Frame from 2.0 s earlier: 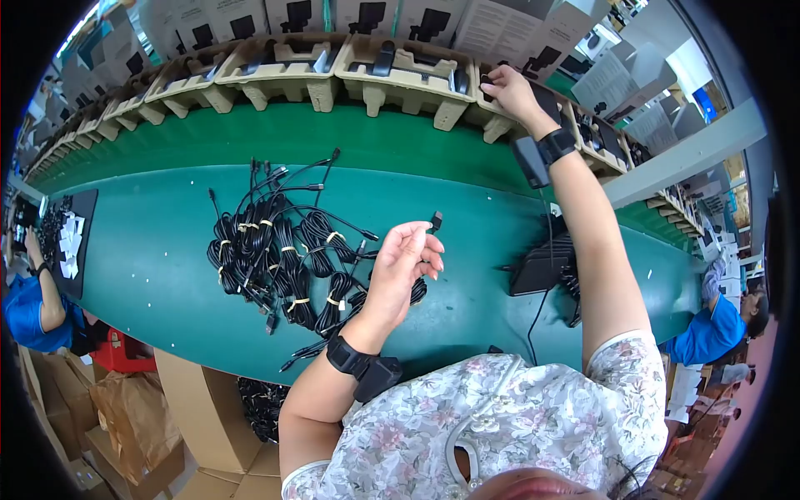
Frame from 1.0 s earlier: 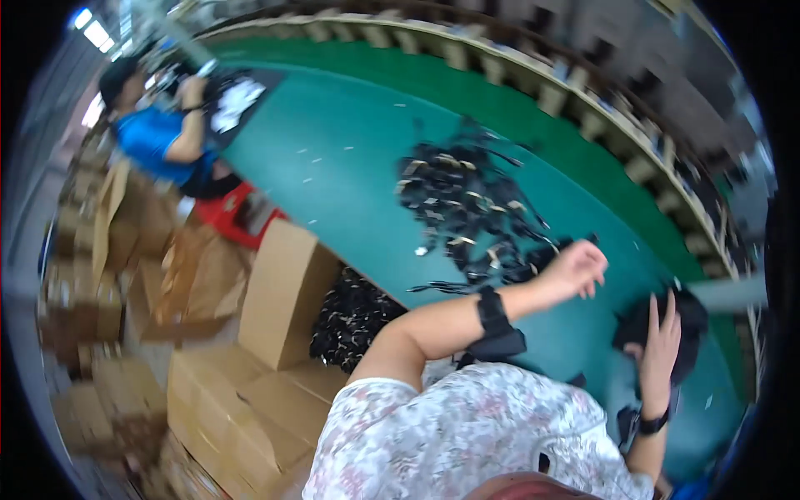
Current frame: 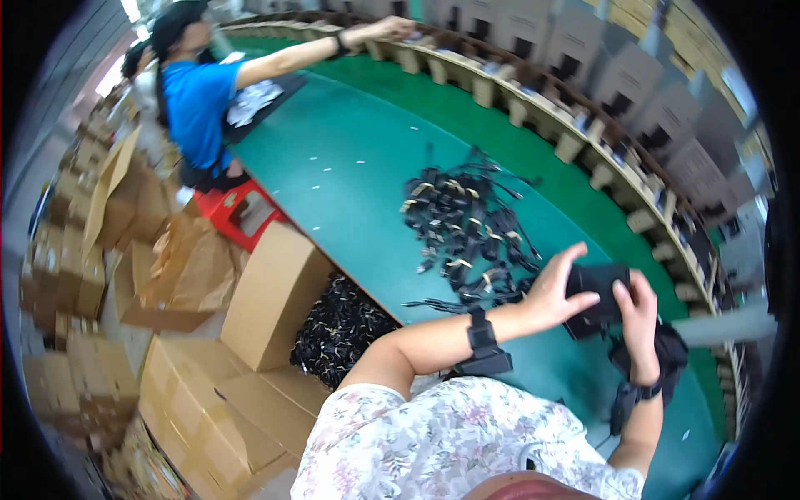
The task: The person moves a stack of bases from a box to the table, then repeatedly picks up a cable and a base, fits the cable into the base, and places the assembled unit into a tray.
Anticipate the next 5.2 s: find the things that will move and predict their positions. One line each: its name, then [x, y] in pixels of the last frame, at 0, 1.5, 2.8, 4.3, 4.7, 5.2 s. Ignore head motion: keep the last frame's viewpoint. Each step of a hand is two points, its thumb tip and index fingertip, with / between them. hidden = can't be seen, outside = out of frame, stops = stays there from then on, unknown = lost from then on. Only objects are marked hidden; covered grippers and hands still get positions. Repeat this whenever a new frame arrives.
black flat base: [598, 292] [580, 299] stops
black flat base: [588, 322] [592, 279] hidden hidden hidden hidden
coiled black cable: hidden hidden [534, 224] [602, 246] [575, 282] [632, 231]
left hand: [588, 292]/[582, 252] [571, 286]/[575, 282] [587, 337]/[591, 327] [584, 275]/[591, 261] [586, 291]/[586, 294] [574, 278]/[576, 287]
right hand: [614, 287]/[613, 279] [658, 153]/[660, 144] [531, 235]/[538, 220] [597, 271]/[599, 254] [588, 288]/[579, 262] [575, 292]/[578, 266]

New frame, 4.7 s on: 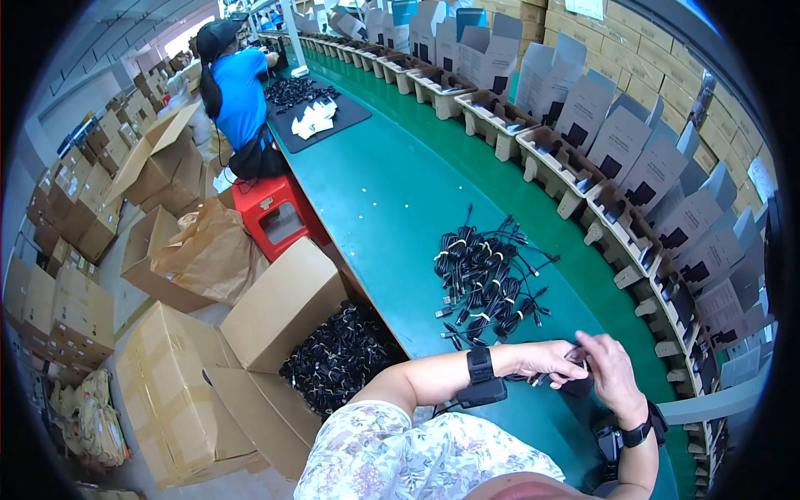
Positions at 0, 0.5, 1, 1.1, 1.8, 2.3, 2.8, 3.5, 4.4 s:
black flat base: [578, 384] [578, 384] [578, 384] [578, 384] [578, 384] [578, 384] [578, 384] [578, 384] [573, 368]
coiled black cable: [579, 357] [638, 321] [676, 292] [674, 291] hidden hidden hidden hidden hidden
left hand: [587, 367]/[585, 371] [578, 355]/[577, 363] [572, 344]/[578, 340] [573, 347]/[578, 343] [578, 352]/[580, 350] [579, 354]/[579, 353] [576, 354]/[574, 354] [570, 350]/[571, 352] [566, 334]/[568, 327]
right hand: [589, 365]/[586, 340] [577, 366]/[584, 344] [684, 275]/[688, 279] [681, 276]/[686, 282] [674, 270]/[677, 273] [682, 281]/[684, 286] [675, 295]/[678, 288] [675, 307]/[679, 300] [574, 385]/[592, 348]

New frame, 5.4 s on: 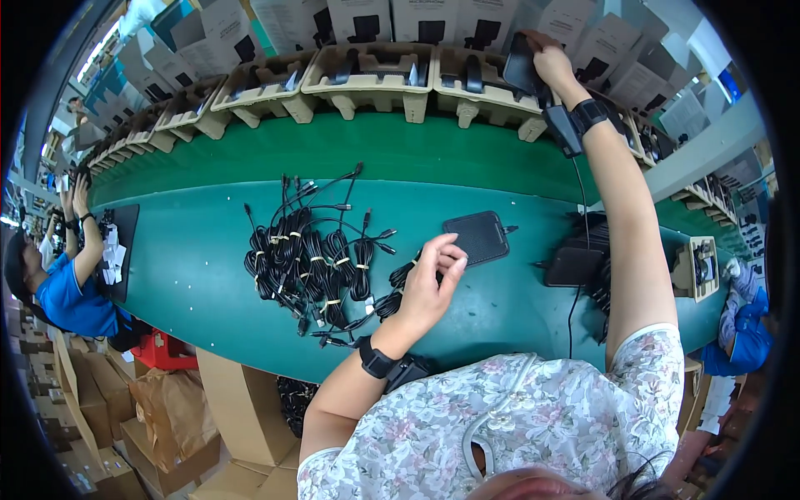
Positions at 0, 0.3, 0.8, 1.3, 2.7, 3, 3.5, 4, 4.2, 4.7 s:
black flat base: [522, 65] [502, 72] hidden hidden hidden hidden hidden hidden hidden hidden
dark gray mesh base: hidden hidden hidden [662, 304] [625, 291] [618, 287] [507, 275] stops
dark gray mesh base: hidden hidden hidden hidden [631, 274] [626, 276] [616, 279] [708, 233] [693, 222] [688, 220]
coiled black cable: hidden hidden hidden [405, 221] [478, 275] [475, 274] [473, 268] [467, 298] [458, 295] [445, 298]
left hand: [460, 263]/[453, 236] [465, 262]/[460, 239] [487, 285]/[485, 264] [492, 279]/[491, 252] [492, 276]/[490, 267] [491, 275]/[490, 265] [488, 270]/[488, 259] [467, 295]/[477, 278] [458, 301]/[470, 282] [444, 309]/[448, 293]
right hand: [531, 39]/[521, 26] [514, 64]/[509, 51] [378, 256]/[358, 250] [409, 247]/[402, 221] [613, 313]/[631, 279] [594, 298]/[630, 270] [618, 288]/[629, 277] [719, 239]/[717, 233] [705, 225]/[703, 223] [698, 220]/[696, 219]

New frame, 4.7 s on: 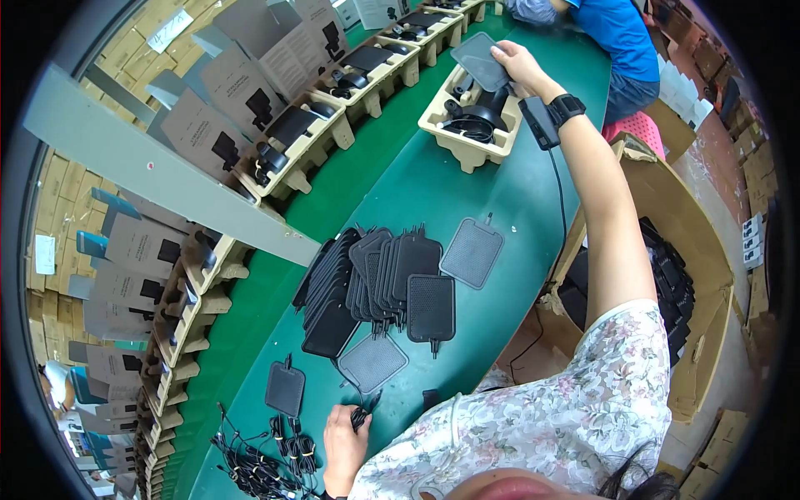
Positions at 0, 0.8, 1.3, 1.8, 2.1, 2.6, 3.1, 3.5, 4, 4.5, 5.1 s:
dark gray mesh base: [481, 61] [465, 101] stops
coiled black cable: [359, 417] [298, 396] [281, 425] [289, 424] [269, 430] [288, 440] [306, 448] [172, 272] [216, 204] hidden hidden
left hand: [368, 422]/[356, 413] [312, 384]/[323, 391] [273, 411]/[296, 403] [292, 419]/[300, 413] [280, 422]/[263, 412] [326, 419]/[297, 390] [314, 442]/[294, 420] [268, 445]/[250, 437] [268, 450]/[252, 441] [269, 450]/[255, 442] [273, 443]/[257, 437]
right hand: [487, 50]/[487, 49] [324, 337]/[313, 327] [249, 388]/[239, 377] [242, 405]/[232, 404] [277, 406]/[266, 412] [296, 436]/[273, 435] [308, 444]/[290, 438] [181, 271]/[168, 260] [216, 200]/[222, 194] [216, 213]/[215, 203] [234, 319]/[202, 316]

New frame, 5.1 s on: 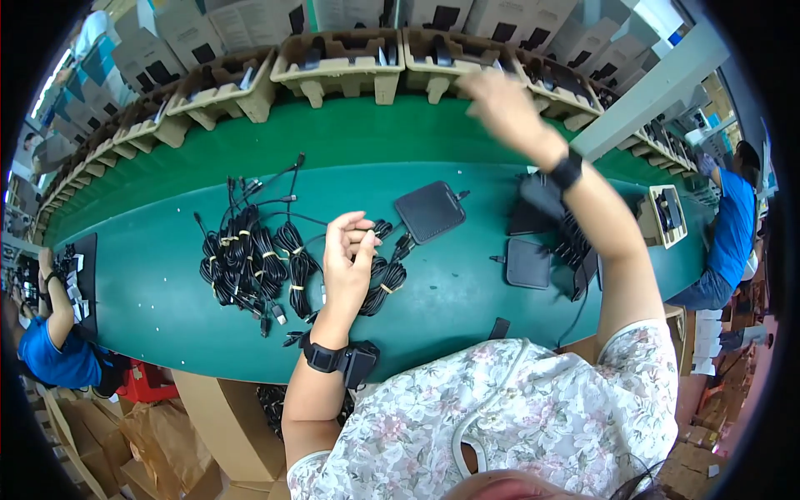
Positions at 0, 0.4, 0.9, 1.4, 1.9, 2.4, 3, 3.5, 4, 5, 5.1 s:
black flat base: [430, 211] [429, 201] [510, 40] hidden hidden hidden hidden hidden hidden hidden hidden
coiled black cable: [380, 231] [380, 231] [380, 231] [380, 231] [392, 250] [410, 188] [419, 183] [382, 192] hidden hidden hidden
left hand: [372, 237]/[362, 215] [373, 232]/[366, 212] [356, 235]/[349, 217] [316, 222]/[301, 205] [331, 217]/[314, 202] [418, 224]/[416, 199] [412, 217]/[390, 190] [374, 191]/[373, 174] [344, 215]/[348, 236] [302, 228]/[311, 215] [303, 227]/[312, 215]
right hand: [477, 121]/[465, 86] [448, 213]/[443, 194] [531, 29]/[534, 32] [469, 58]/[474, 49] [399, 269]/[390, 243] [406, 166]/[400, 163] [400, 143]/[392, 140] [349, 177]/[345, 177] [338, 243]/[300, 229] [447, 35]/[450, 36] [444, 35]/[447, 35]

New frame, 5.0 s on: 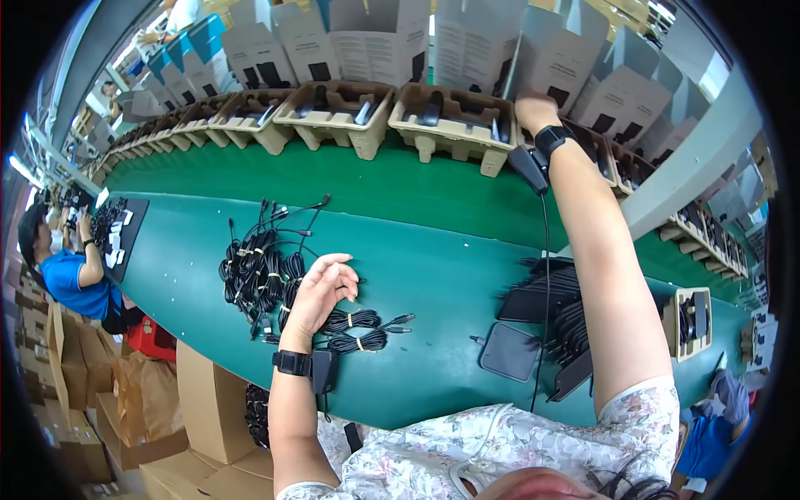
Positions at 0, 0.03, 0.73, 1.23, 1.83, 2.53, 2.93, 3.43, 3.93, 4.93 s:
dark gray mesh base: [510, 351] [510, 351] [510, 351] [510, 351] [510, 351] [421, 348] [500, 123] [533, 97] hidden hidden
coiled black cable: [349, 321] [349, 321] [349, 321] [349, 321] [349, 321] [349, 321] [349, 321] [349, 321] [349, 321] [316, 281]
left hand: [333, 268]/[346, 258] [334, 267]/[347, 258] [343, 268]/[351, 260] [353, 267]/[360, 260] [362, 286]/[368, 278] [427, 352]/[432, 338] [415, 318]/[413, 284] [416, 322]/[413, 285] [429, 331]/[429, 312] [359, 267]/[368, 250]
right hand: [520, 105]/[524, 106] [517, 104]/[522, 104] [541, 112]/[544, 111] [533, 126]/[534, 123] [500, 372]/[518, 335] [447, 349]/[447, 327] [513, 89]/[507, 87] [536, 77]/[531, 67] [385, 165]/[376, 152] [353, 267]/[355, 249]

